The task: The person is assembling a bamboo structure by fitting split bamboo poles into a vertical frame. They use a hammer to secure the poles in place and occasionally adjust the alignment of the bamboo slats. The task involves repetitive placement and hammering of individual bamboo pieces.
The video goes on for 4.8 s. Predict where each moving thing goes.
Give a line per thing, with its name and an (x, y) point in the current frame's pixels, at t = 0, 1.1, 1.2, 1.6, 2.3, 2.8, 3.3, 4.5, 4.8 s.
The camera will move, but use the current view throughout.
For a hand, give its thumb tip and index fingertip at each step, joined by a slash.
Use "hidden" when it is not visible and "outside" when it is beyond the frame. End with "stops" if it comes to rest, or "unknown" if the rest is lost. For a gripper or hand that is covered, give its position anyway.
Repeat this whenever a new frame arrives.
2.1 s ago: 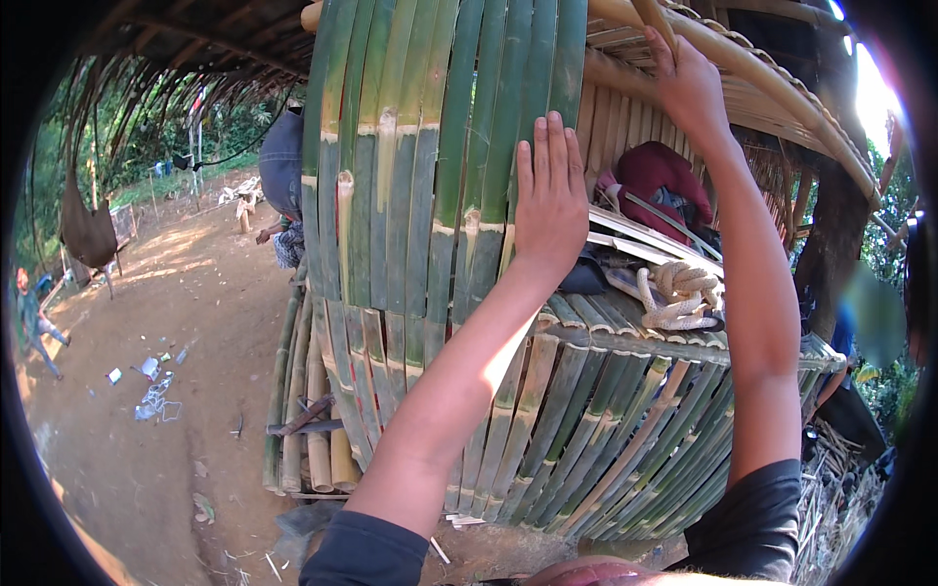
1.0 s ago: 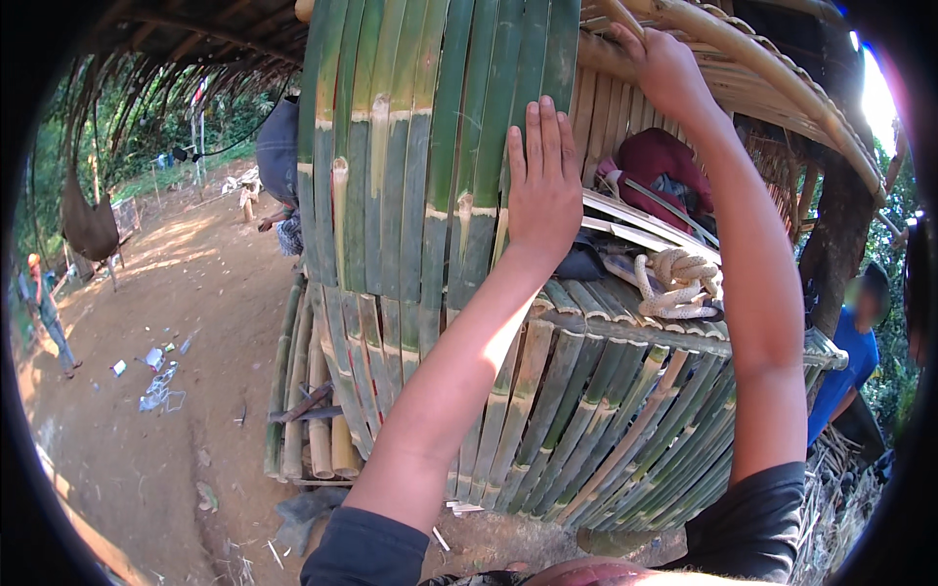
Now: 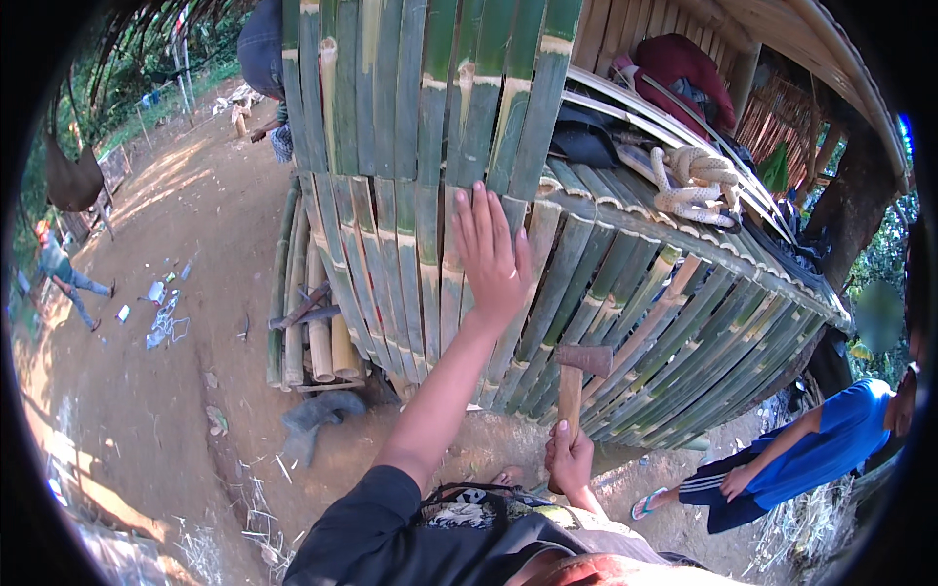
hatchet with wooden handle: (570, 396) (573, 343) (566, 324) (598, 191) (567, 232) (533, 301) (472, 265) (594, 207) (596, 204)
left hand: (516, 230)/(489, 191) (501, 206)/(471, 177) (500, 207)/(470, 176) (529, 229)/(499, 206) (547, 227)/(499, 207) (494, 313)/(481, 296) (384, 275)/(379, 257) (506, 197)/(533, 153) (502, 198)/(541, 158)
right hand: (563, 422)/(552, 437) (563, 378)/(559, 389) (563, 357)/(565, 364) (574, 231)/(582, 239) (584, 275)/(596, 268) (535, 341)/(548, 321) (465, 316)/(479, 284) (511, 204)/(549, 214) (513, 205)/(552, 216)

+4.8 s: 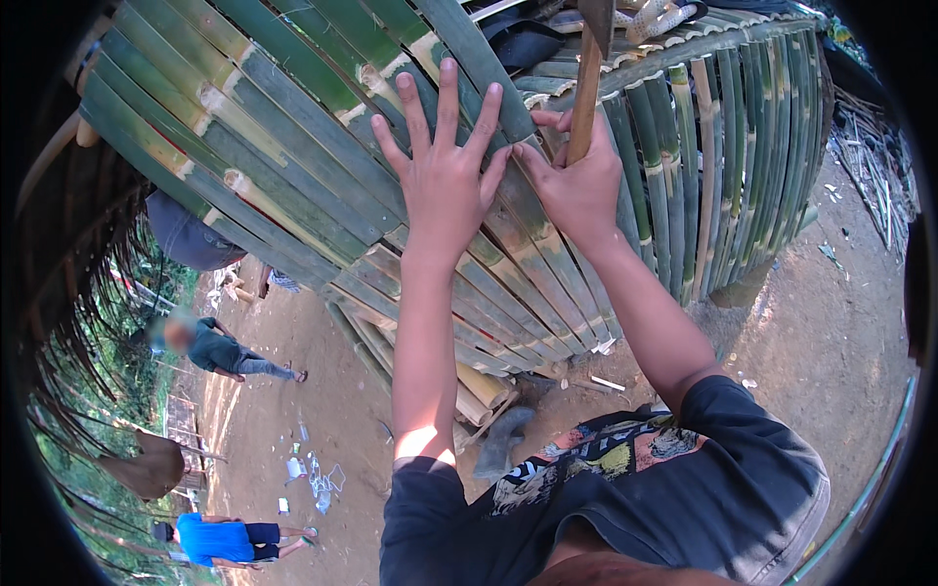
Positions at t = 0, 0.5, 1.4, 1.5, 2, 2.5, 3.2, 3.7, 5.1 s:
hatchet with wooden handle: (586, 85) (607, 80) (583, 131) (586, 124) (592, 121) (591, 121) (579, 136) (578, 133) (608, 185)
left hand: (505, 151)/(505, 88) (507, 153)/(502, 91) (502, 159)/(472, 92) stops
right hand: (520, 148)/(562, 128) (522, 144)/(564, 118) (617, 153)/(590, 133) (615, 151)/(592, 120) (616, 147)/(595, 116) (615, 149)/(594, 115) (608, 161)/(587, 125) (608, 156)/(588, 123) (618, 237)/(623, 177)

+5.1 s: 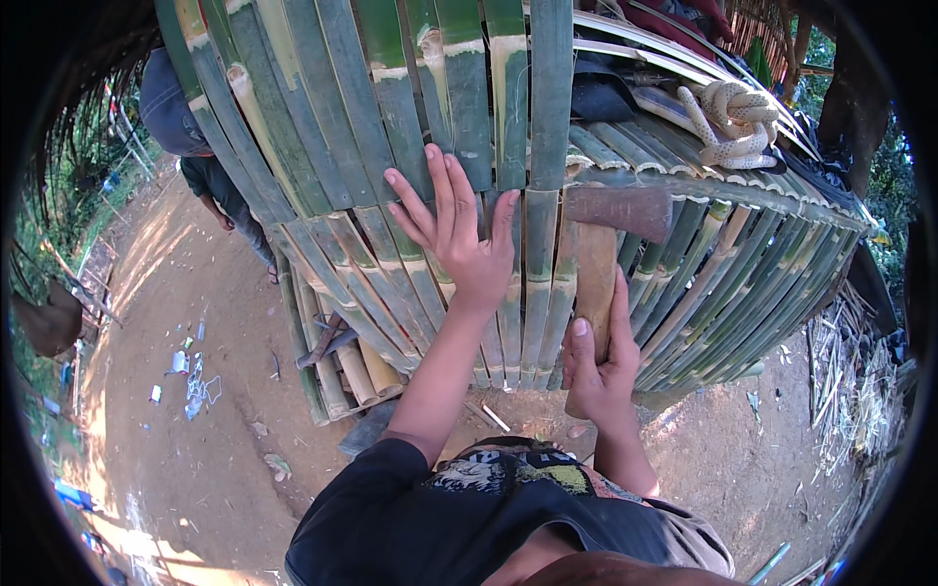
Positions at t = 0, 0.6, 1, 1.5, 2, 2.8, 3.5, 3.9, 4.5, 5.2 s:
hatchet with wooden handle: (595, 271) (554, 260) (545, 248) (553, 252) (564, 263) (617, 258) (605, 259) (596, 265) (648, 146) (596, 47)
left hand: (512, 191)/(451, 150) (501, 193)/(454, 151) (505, 210)/(477, 163) (480, 207)/(432, 166) (471, 186)/(366, 140) (446, 205)/(389, 173) (456, 165)/(461, 102) (455, 170)/(460, 109) (459, 173)/(500, 128) (490, 183)/(495, 130)
right hand: (578, 323)/(613, 271) (543, 314)/(570, 261) (539, 305)/(566, 252) (541, 306)/(575, 253) (547, 318)/(580, 266) (590, 306)/(633, 262) (581, 310)/(616, 264) (575, 319)/(610, 271) (646, 219)/(667, 163) (609, 84)/(598, 44)

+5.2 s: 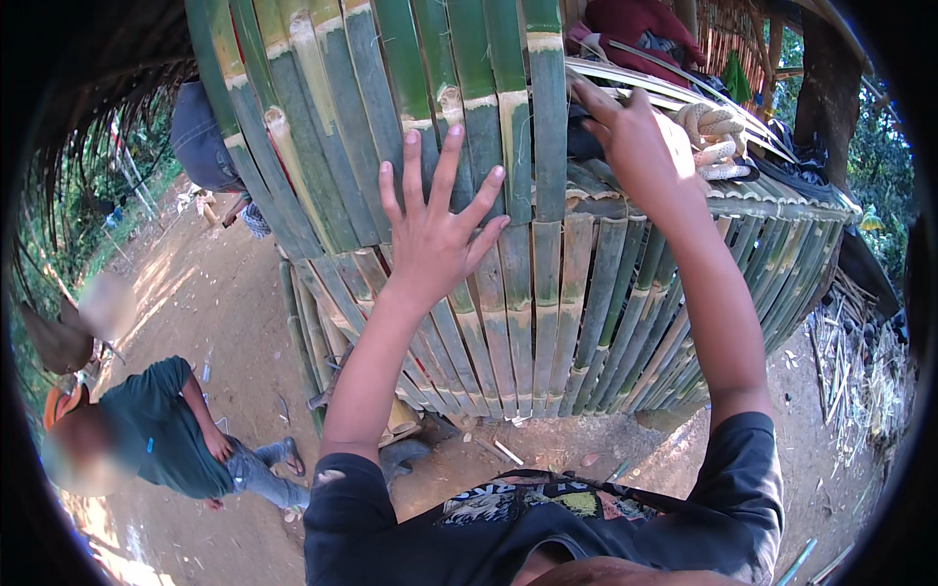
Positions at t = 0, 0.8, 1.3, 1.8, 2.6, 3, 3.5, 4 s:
hatchet with wooden handle: (583, 91) (657, 112) (619, 101) stops
left hand: (499, 219)/(503, 172) (523, 224)/(507, 167) (527, 219)/(501, 168) (503, 231)/(473, 175) (496, 227)/(475, 177) (493, 226)/(474, 179) (493, 226)/(488, 180) (499, 229)/(502, 185)
right hand: (596, 124)/(585, 88) (565, 132)/(566, 89) (535, 174)/(540, 144) (498, 173)/(507, 133) (497, 168)/(502, 146) (496, 170)/(502, 149) (505, 168)/(511, 146) (517, 165)/(517, 153)

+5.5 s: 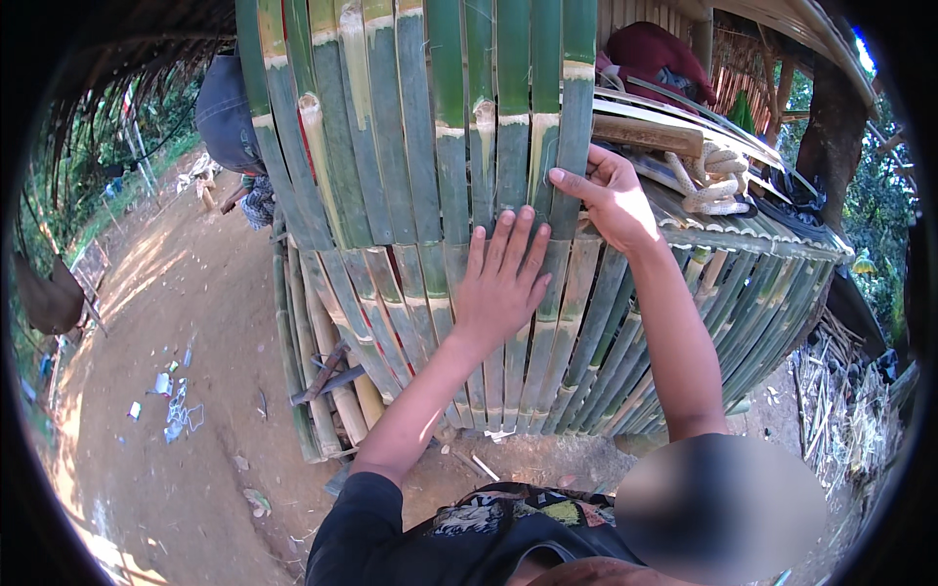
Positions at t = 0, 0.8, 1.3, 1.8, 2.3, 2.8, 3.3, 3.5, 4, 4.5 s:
left hand: (544, 277)/(539, 223) (553, 287)/(552, 233) (553, 287)/(555, 234) (552, 288)/(552, 235) (533, 279)/(517, 228) (500, 274)/(484, 229) (509, 274)/(492, 228) unknown
right hand: (550, 172)/(548, 155) (556, 178)/(555, 158) (556, 177)/(558, 155) (544, 183)/(550, 151) (547, 181)/(551, 152) (564, 132)/(554, 113) (588, 112)/(547, 106) (554, 148)/(534, 126) (523, 156)/(529, 136) (520, 157)/(527, 139)

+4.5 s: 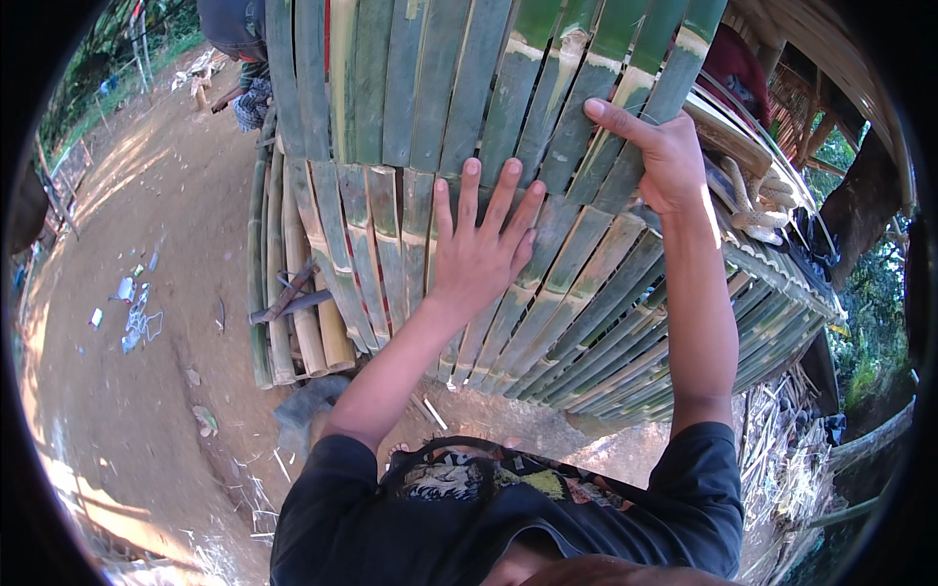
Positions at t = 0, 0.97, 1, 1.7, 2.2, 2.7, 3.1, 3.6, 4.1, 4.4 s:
right hand: (591, 107)/(596, 90) (602, 137)/(601, 125) (601, 138)/(600, 125) (596, 137)/(599, 130) (583, 132)/(587, 129) (646, 133)/(661, 115) (518, 414)/(519, 411) (546, 526)/(540, 529) (505, 543)/(500, 546) (519, 537)/(514, 537)

